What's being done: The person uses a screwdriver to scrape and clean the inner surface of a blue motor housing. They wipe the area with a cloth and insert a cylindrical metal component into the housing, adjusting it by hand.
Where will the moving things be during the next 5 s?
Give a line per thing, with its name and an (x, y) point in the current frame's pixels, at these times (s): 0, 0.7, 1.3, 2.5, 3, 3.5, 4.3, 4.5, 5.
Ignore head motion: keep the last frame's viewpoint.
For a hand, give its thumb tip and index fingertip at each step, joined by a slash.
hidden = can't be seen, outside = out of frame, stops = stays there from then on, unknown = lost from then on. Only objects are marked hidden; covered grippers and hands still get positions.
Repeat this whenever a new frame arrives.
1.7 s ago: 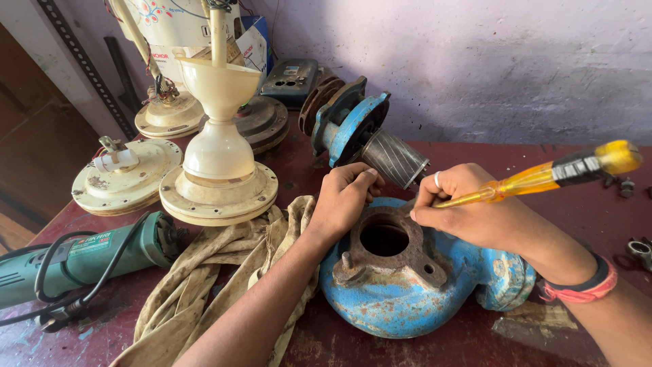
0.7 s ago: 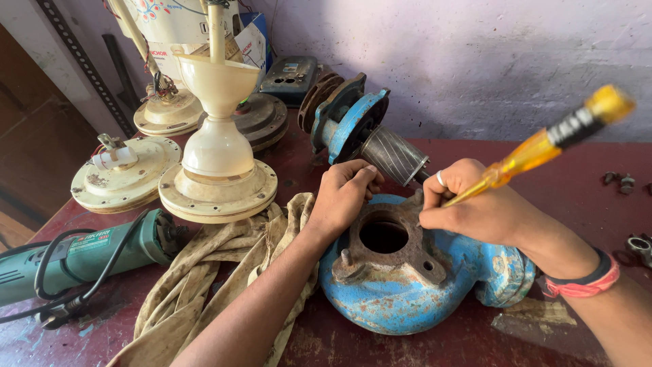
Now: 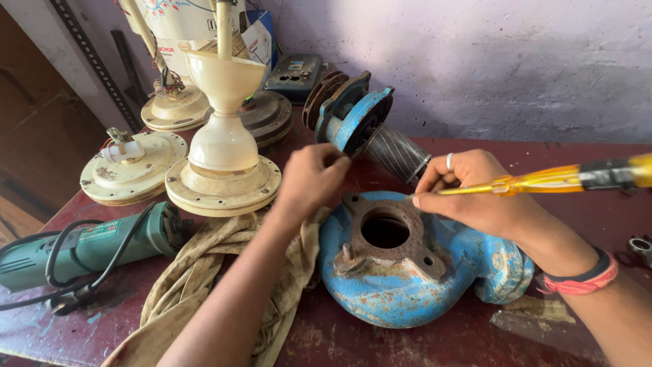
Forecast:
yellow-handled screwdriver: (545, 180) (572, 169) (566, 169) (575, 172) (573, 169) (573, 171) (580, 171) (580, 169) (580, 165)
stained beige cloth: (212, 271) (241, 283) (282, 251) (250, 278) (247, 274) (242, 275) (257, 289) (284, 287) (286, 284)
left hand: (344, 158)/(342, 158) (399, 191)/(388, 172) (338, 167)/(329, 154) (394, 238)/(392, 237) (395, 246)/(413, 248) (393, 235)/(394, 232) (386, 209)/(389, 192) (368, 200)/(363, 188) (371, 207)/(367, 195)
right hand: (416, 200)/(420, 200) (432, 169)/(434, 171) (433, 170)/(437, 173) (432, 165)/(436, 168) stops

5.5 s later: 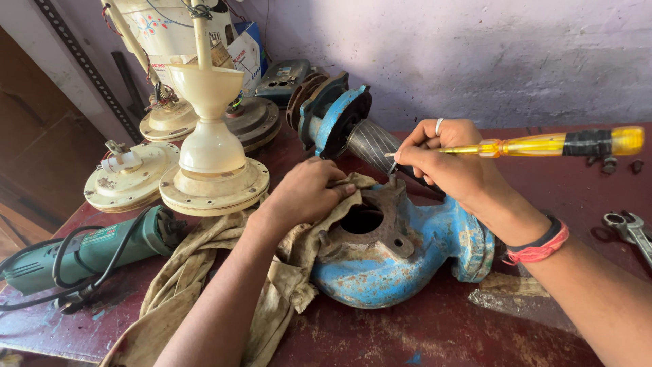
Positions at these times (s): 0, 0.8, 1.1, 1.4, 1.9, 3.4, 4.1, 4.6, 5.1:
yellow-handled screwdriver: (530, 146) (529, 148) (536, 155) (536, 146) (524, 162) (510, 168) (475, 184) (474, 194) (464, 183)
stained beige cloth: (273, 277) (232, 264) (227, 264) (228, 262) (231, 266) (217, 258) stops
left hand: (354, 189)/(347, 185) (369, 195)/(373, 180) (347, 197)/(362, 189) (348, 161)/(351, 140) (366, 184)/(364, 141) (330, 164)/(337, 157) (340, 181)/(349, 179) stops
right hand: (400, 154)/(405, 157) (400, 153)/(404, 158) (417, 128)/(413, 138) (432, 102)/(400, 134) (405, 149)/(362, 169) (391, 173)/(392, 174) (383, 197)/(381, 194) (391, 198)/(393, 192) (385, 197)/(381, 190)

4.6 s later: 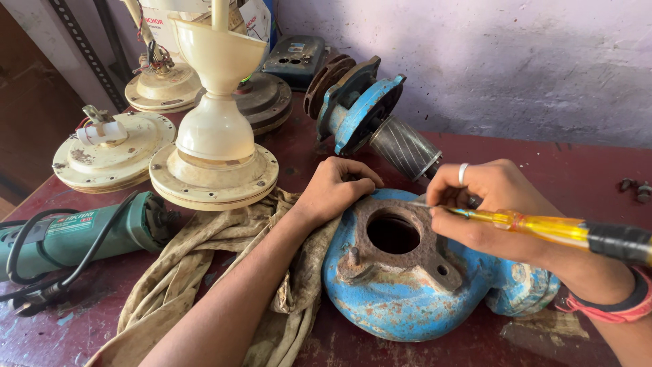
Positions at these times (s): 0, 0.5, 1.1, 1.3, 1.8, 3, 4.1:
yellow-handled screwdriver: (545, 226) (534, 211) (534, 200) (530, 199) (535, 193) (537, 194) (532, 203)
right hand: (435, 217)/(436, 209) (428, 214)/(422, 205) (429, 213)/(422, 208) stops

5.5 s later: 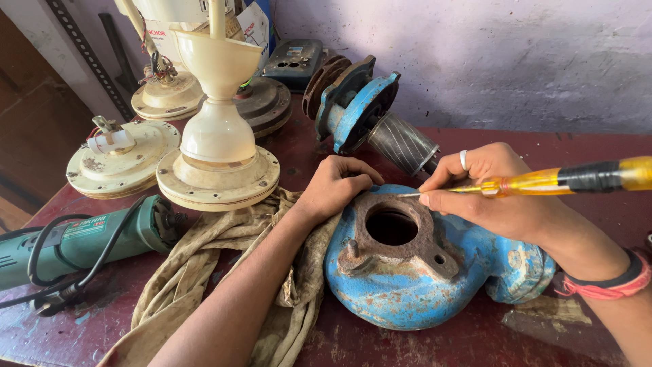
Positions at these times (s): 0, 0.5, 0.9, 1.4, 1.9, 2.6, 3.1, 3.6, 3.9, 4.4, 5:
yellow-handled screwdriver: (530, 183) (532, 181) (514, 184) (522, 178) (519, 178) (502, 234) (433, 297) (441, 293) (429, 286) (432, 288) (449, 299)
left hand: (367, 182)/(380, 182) (367, 182)/(380, 182) (368, 181)/(378, 181) (366, 181)/(377, 182) (366, 181)/(377, 181) (370, 167)/(376, 165) (370, 166)/(373, 166) (371, 173)/(374, 171) stops
right hand: (429, 200)/(431, 203) (434, 195)/(431, 199) (424, 198)/(429, 203) (428, 191)/(430, 200) (424, 199)/(423, 206) (409, 219)/(407, 210) (403, 254)/(401, 233) (401, 236)/(403, 224) (397, 236)/(397, 219) (391, 236)/(395, 225) (388, 238)/(390, 226)

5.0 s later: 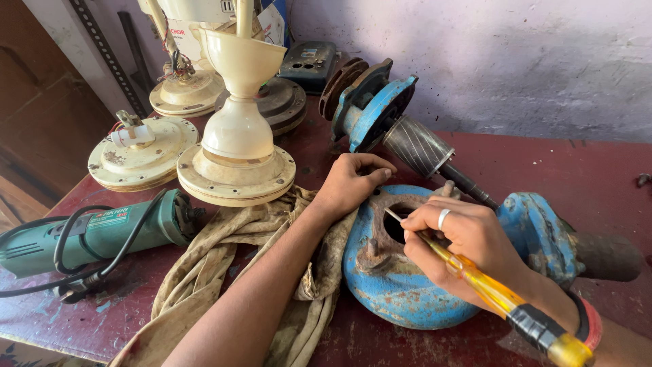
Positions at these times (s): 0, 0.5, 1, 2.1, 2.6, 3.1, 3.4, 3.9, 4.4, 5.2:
yellow-handled screwdriver: (489, 290) (491, 287) (488, 282) (574, 198) stops
blue pump housing: (426, 271) (424, 271) (424, 270) (440, 267) stops
small dark sandpaper strip: hidden hidden hidden (545, 211) (542, 206) (592, 133) (420, 173) (402, 203) (404, 210) (407, 198)
left hand: (387, 172)/(391, 169) (388, 172)/(391, 170) (387, 172)/(391, 170) (385, 172)/(388, 170) (384, 173)/(386, 170) (385, 173)/(385, 167) (386, 167)/(386, 163) (418, 187)/(420, 179) (407, 202)/(414, 189) (407, 199)/(409, 188)
right hand: (406, 235)/(407, 224) (409, 237)/(408, 227) (411, 236)/(413, 225) (595, 222)/(606, 222) (552, 220)/(553, 207) (610, 154)/(613, 145) (450, 181)/(440, 166) (434, 211)/(424, 203) (451, 194)/(430, 189) (466, 169)/(446, 179)

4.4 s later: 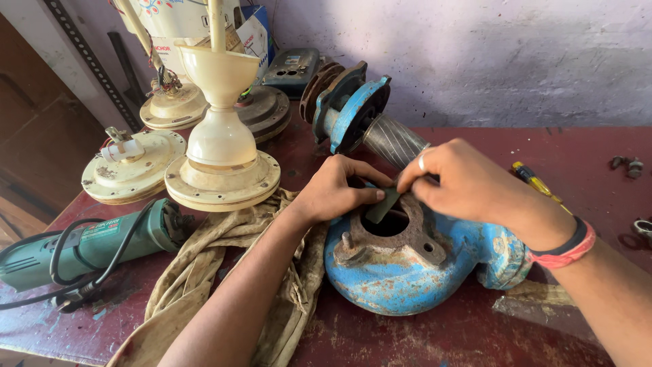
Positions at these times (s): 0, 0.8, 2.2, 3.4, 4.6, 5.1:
small dark sandpaper strip: (382, 205) (386, 194) (363, 190) (368, 187) (368, 187) (377, 195)
left hand: (381, 197)/(388, 184) (381, 194)/(384, 184) (371, 194)/(376, 184) (367, 194)/(370, 183) (365, 194)/(369, 185) (377, 194)/(380, 186)
right hand: (419, 186)/(400, 183) (429, 162)/(412, 172) (426, 167)/(414, 175) (422, 169)/(410, 176) (428, 161)/(415, 170) (425, 162)/(412, 171)

